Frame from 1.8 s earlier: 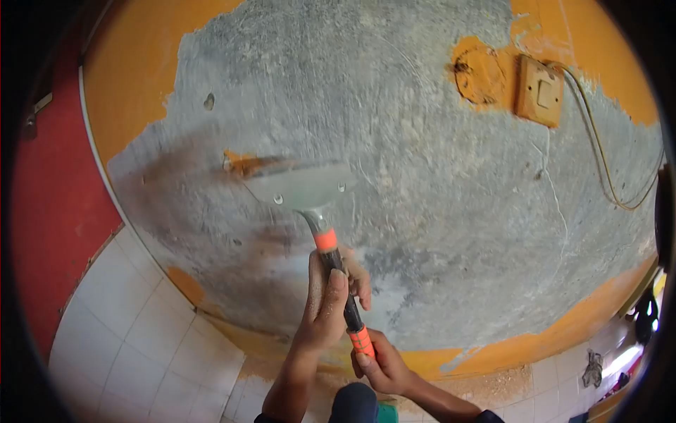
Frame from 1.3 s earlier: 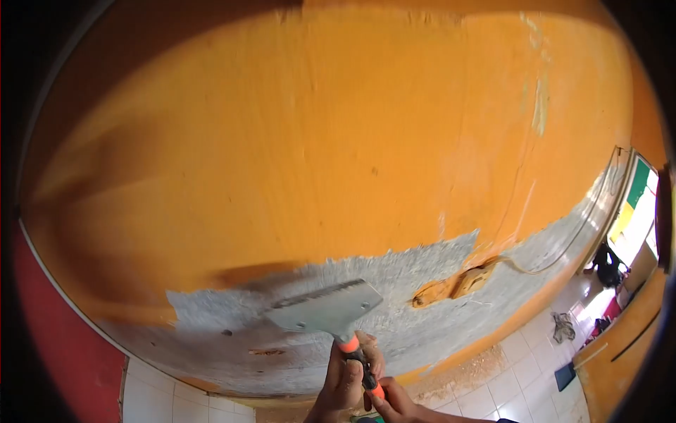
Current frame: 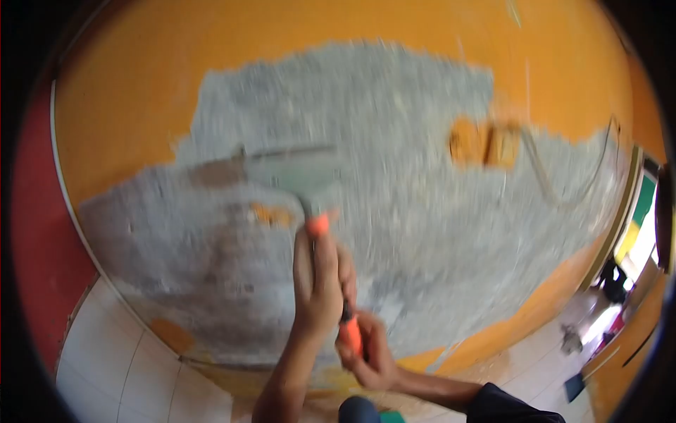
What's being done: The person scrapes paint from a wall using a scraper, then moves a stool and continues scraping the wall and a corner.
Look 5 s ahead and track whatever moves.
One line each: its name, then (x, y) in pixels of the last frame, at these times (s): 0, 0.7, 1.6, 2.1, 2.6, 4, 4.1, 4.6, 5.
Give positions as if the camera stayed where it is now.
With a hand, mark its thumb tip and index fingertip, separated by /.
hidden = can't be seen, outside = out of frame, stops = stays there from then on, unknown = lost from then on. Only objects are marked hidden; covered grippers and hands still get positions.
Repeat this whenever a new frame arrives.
metal paint scraper with orange and black handle: (317, 222) (393, 109) (424, 85) (432, 84) (436, 83) (444, 69) (445, 76) (432, 82) (441, 94)
left hand: (324, 235)/(340, 223) (399, 109)/(402, 117) (424, 84)/(423, 101) (422, 84)/(426, 106) (433, 87)/(430, 101) (434, 72)/(434, 92) (438, 76)/(438, 97) (431, 83)/(435, 103) (441, 87)/(443, 103)
right hand: (347, 353)/(350, 319) (414, 246)/(422, 203) (459, 231)/(451, 182) (471, 227)/(465, 172) (478, 226)/(471, 170) (500, 209)/(483, 157) (499, 219)/(484, 165) (476, 235)/(464, 182) (483, 240)/(475, 188)

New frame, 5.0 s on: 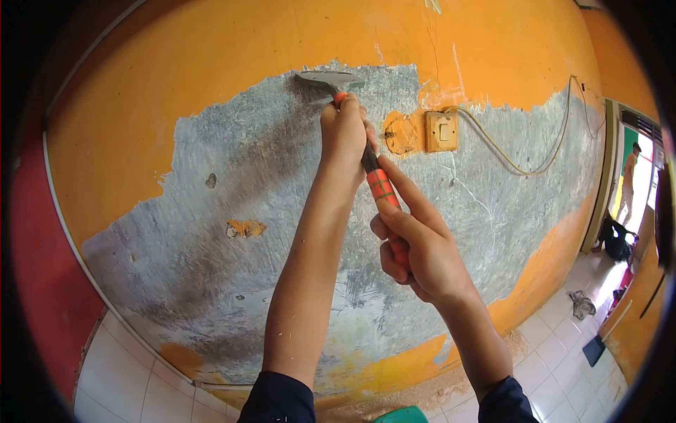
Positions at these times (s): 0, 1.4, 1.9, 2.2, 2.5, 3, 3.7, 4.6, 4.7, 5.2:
metal paint scraper with orange and black handle: (341, 98) (367, 85) (361, 81) (363, 83) (368, 84) (371, 80) (364, 81) (339, 80) stops
left hand: (352, 91)/(356, 104) (367, 86)/(366, 95) (364, 80)/(366, 89) (363, 82)/(367, 95) (365, 82)/(368, 93) (370, 79)/(370, 87) (357, 79)/(360, 91) (352, 77)/(353, 90) stops
right hand: (387, 204)/(383, 165) (419, 188)/(403, 155) (413, 181)/(397, 150) (416, 183)/(401, 153) (421, 180)/(404, 152) (425, 175)/(407, 147) (423, 181)/(404, 150) (390, 183)/(378, 148) (386, 186)/(375, 152) (392, 181)/(379, 149)

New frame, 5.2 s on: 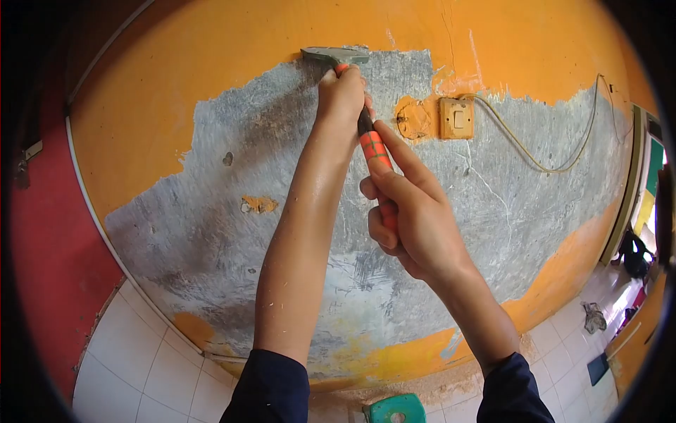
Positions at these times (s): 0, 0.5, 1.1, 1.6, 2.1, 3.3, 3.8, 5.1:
metal paint scraper with orange and black handle: (342, 69) (344, 63) (354, 65) (357, 62) (361, 78) (377, 67) (378, 69) (386, 70)
left hand: (358, 64)/(358, 73) (357, 63)/(359, 73) (367, 66)/(368, 74) (367, 60)/(370, 68) (370, 77)/(372, 86) (385, 67)/(384, 75) (385, 64)/(384, 69) (394, 72)/(394, 79)
right hand: (379, 162)/(375, 131) (379, 161)/(377, 131) (394, 162)/(389, 131) (393, 160)/(392, 127) (398, 180)/(396, 146) (422, 171)/(412, 142) (422, 168)/(413, 139) (432, 168)/(424, 138)

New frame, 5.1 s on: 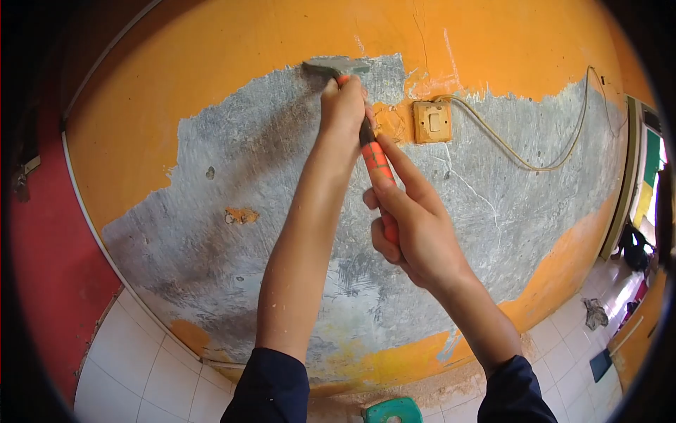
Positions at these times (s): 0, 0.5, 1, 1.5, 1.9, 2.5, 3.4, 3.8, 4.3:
metal paint scraper with orange and black handle: (343, 80) (345, 80) (346, 83) (346, 83) (344, 83) (337, 88) (333, 72) (344, 96) (356, 77)
left hand: (358, 80)/(358, 87) (357, 80)/(359, 86) (359, 80)/(359, 88) (361, 80)/(361, 87) (358, 82)/(358, 90) (352, 82)/(352, 89) (345, 69)/(346, 76) (359, 90)/(359, 101) (369, 72)/(366, 82)
right hand: (382, 178)/(381, 147) (382, 177)/(379, 146) (382, 184)/(381, 150) (376, 183)/(378, 148) (378, 177)/(378, 144) (367, 179)/(368, 148) (367, 160)/(367, 133) (371, 192)/(375, 161) (386, 172)/(386, 138)

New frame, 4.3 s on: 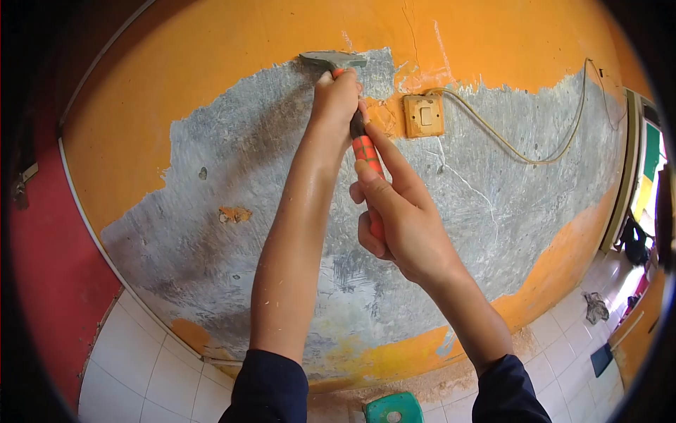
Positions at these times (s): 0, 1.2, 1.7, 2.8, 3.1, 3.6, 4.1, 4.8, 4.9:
metal paint scraper with orange and black handle: (339, 73) (351, 69) (362, 92) (381, 380) (376, 414) outside (405, 421) (427, 341) (442, 325)
green plastic stool: (393, 410) (393, 410) (393, 410) (393, 410) (393, 410) (394, 410) (429, 396) (469, 232) (469, 232)
left hand: (354, 67)/(352, 78) (363, 65)/(363, 73) (374, 88)/(371, 95) (389, 377)/(388, 366) (378, 414)/(375, 407) outside/(373, 421) (407, 422)/(404, 414) (430, 339)/(430, 340) (445, 322)/(443, 320)
right hand: (367, 170)/(370, 134) (381, 170)/(382, 139) (396, 197)/(395, 163) (406, 376)/(401, 360) (408, 404)/(408, 395) (406, 417)/(411, 402) (436, 409)/(443, 392) (456, 365)/(445, 349) (460, 368)/(447, 352)

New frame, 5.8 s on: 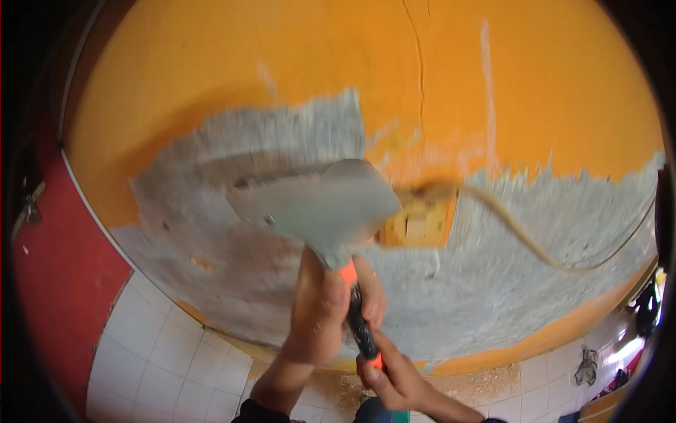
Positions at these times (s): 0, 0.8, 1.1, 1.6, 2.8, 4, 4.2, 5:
metal paint scraper with orange and black handle: (344, 271) (329, 216) (318, 219) (316, 210) (319, 198) (321, 205) (319, 208) (319, 189)
left hand: (327, 275)/(358, 233) (319, 173)/(352, 196) (312, 178)/(343, 204) (310, 175)/(330, 212) (294, 164)/(336, 185) (297, 174)/(339, 196) (290, 174)/(331, 195) (293, 144)/(336, 164)
right hand: (367, 371)/(363, 333) (367, 372)/(373, 322) (359, 377)/(366, 326) (348, 383)/(353, 337) (357, 392)/(369, 333) stops

